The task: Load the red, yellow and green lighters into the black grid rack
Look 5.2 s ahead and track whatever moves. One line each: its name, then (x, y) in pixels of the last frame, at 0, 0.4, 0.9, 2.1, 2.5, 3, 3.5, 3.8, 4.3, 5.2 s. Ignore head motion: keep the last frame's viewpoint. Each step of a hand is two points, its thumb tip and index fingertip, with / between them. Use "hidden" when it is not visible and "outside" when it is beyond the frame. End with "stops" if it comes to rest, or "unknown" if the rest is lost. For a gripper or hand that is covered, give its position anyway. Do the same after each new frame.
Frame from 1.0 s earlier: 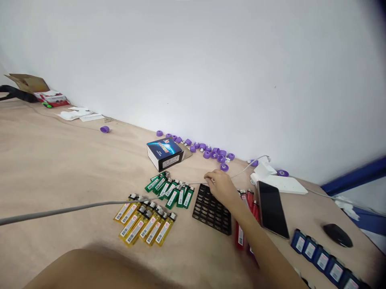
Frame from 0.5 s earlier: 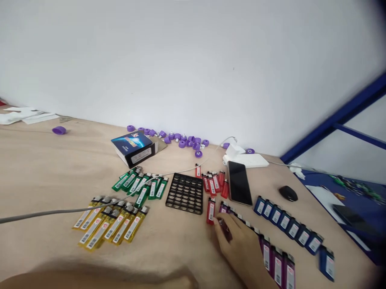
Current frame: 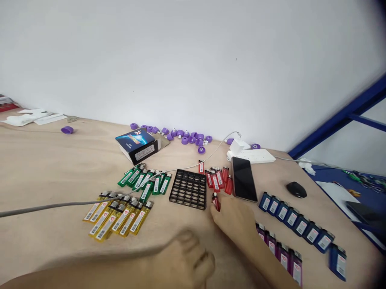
red lighter: (216, 201) (202, 193) (177, 191) (174, 195) (178, 194) (173, 195) stops
red lighter: hidden hidden hidden hidden hidden hidden hidden hidden (201, 218) (182, 249)
red lighter: hidden hidden hidden hidden hidden hidden hidden hidden (189, 235) (171, 244)
left hand: (213, 288)/(212, 269) (182, 228)/(183, 202) (182, 228)/(181, 203) (179, 225)/(180, 205) (169, 207)/(176, 189) (167, 209)/(178, 200) (183, 254)/(201, 255) (186, 254)/(203, 257) (192, 224)/(201, 219) (191, 243)/(191, 251)
right hand: (217, 202)/(219, 205) (200, 191)/(202, 196) (179, 190)/(182, 196) (176, 195)/(178, 202) (179, 199)/(177, 204) (207, 185)/(206, 182) (213, 177)/(221, 172) (216, 176)/(222, 173) (186, 218)/(186, 218) (186, 230)/(182, 232)

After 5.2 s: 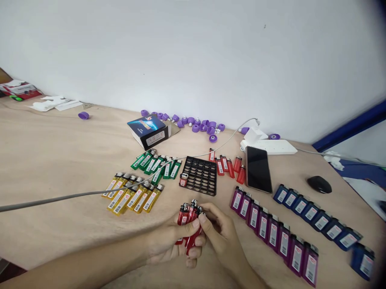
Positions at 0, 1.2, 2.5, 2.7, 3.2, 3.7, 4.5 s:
red lighter: (192, 229) (203, 218) (209, 212) (214, 201) (193, 169) (188, 172) (185, 174)
red lighter: hidden (194, 221) (193, 220) (190, 219) (183, 196) stops
red lighter: (182, 223) (182, 223) (181, 224) (179, 223) (175, 202) stops
left hand: (202, 224)/(201, 231) (215, 244)/(215, 225) (212, 236)/(202, 238) (205, 226)/(198, 226) (177, 202)/(186, 175) (176, 204)/(183, 176) (178, 205)/(183, 174)
right hand: (197, 212)/(192, 214) (199, 209)/(200, 213) (203, 209)/(207, 197) (209, 198)/(213, 189) (195, 163)/(193, 158) (189, 169)/(185, 161) (192, 179)/(182, 166)

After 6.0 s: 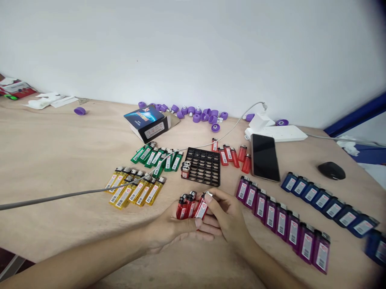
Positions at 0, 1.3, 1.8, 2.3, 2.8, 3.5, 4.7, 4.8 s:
red lighter: (203, 206) (190, 161) stops
red lighter: (191, 206) (181, 182) (180, 183) (194, 218) (203, 220) (204, 212) (193, 153) (193, 153)
red lighter: (182, 209) (172, 189) (172, 190) (182, 228) (187, 232) (188, 229) (169, 196) (170, 198)
left hand: (209, 222)/(217, 214) (176, 189)/(186, 164) (180, 188)/(185, 163) (201, 224)/(212, 231) (215, 240)/(223, 244) (210, 231)/(217, 246) (182, 190)/(189, 193) (180, 185)/(191, 193)
right hand: (203, 192)/(199, 201) (192, 157)/(185, 151) (195, 167)/(184, 156) (199, 213)/(190, 205) (201, 201)/(201, 215) (202, 201)/(204, 203) (189, 153)/(190, 153) (189, 153)/(189, 152)

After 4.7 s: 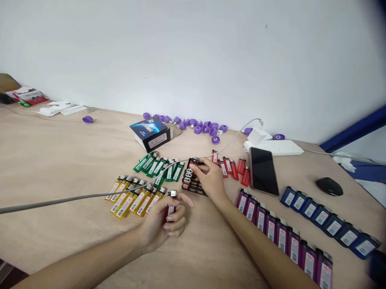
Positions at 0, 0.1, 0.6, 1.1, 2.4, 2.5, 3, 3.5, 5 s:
red lighter: (171, 207) (171, 209) (172, 212) (170, 215) (200, 167) (202, 165) (195, 163) (191, 163) (190, 164)
left hand: (183, 202)/(190, 204) (181, 196)/(192, 205) (177, 188)/(194, 208) (177, 191)/(192, 219) (183, 200)/(191, 177) (186, 202)/(195, 178) (186, 205)/(191, 200) (187, 206)/(189, 205) (186, 236)/(197, 240)
right hand: (190, 164)/(191, 164) (190, 164)/(190, 163) (194, 173)/(188, 174) (199, 188)/(193, 188) unknown

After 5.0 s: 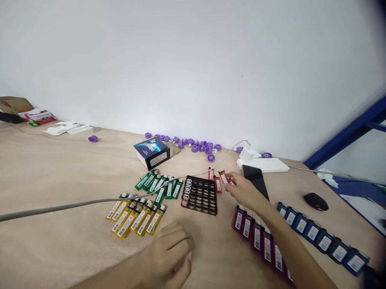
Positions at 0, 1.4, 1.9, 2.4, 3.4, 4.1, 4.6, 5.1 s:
red lighter: (225, 180) (195, 241) (200, 245) (206, 244) (197, 240) (198, 239) (205, 189) (193, 178)
red lighter: (232, 182) (214, 239) hidden hidden (212, 239) (212, 232) (219, 191) (202, 181)
left hand: (186, 253)/(196, 256) (202, 235)/(193, 249) (211, 254)/(200, 265) (216, 256)/(210, 264) (209, 255)/(205, 265) (211, 251)/(208, 258) (190, 212)/(193, 189) (188, 208)/(194, 182)
right hand: (226, 184)/(222, 180) (201, 230)/(199, 234) (198, 223)/(203, 242) (202, 218)/(203, 234) (201, 222)/(205, 240) (199, 224)/(202, 236) (209, 184)/(208, 191) (194, 177)/(192, 179)

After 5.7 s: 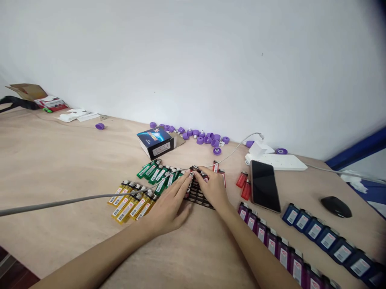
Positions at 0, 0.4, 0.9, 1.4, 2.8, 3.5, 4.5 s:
red lighter: (204, 176) (205, 188) (207, 210) (217, 243) (201, 238) (199, 236) (195, 237)
left hand: (187, 203)/(195, 176) (187, 204)/(194, 175) (189, 217)/(196, 193) (211, 257)/(202, 239) (212, 258)/(212, 256) (212, 256)/(211, 247) (197, 225)/(197, 257)
right hand: (195, 170)/(191, 170) (196, 175)/(189, 175) (207, 190)/(199, 185) (220, 220)/(210, 222) (202, 223)/(199, 232) (205, 220)/(199, 222) (198, 228)/(197, 225)

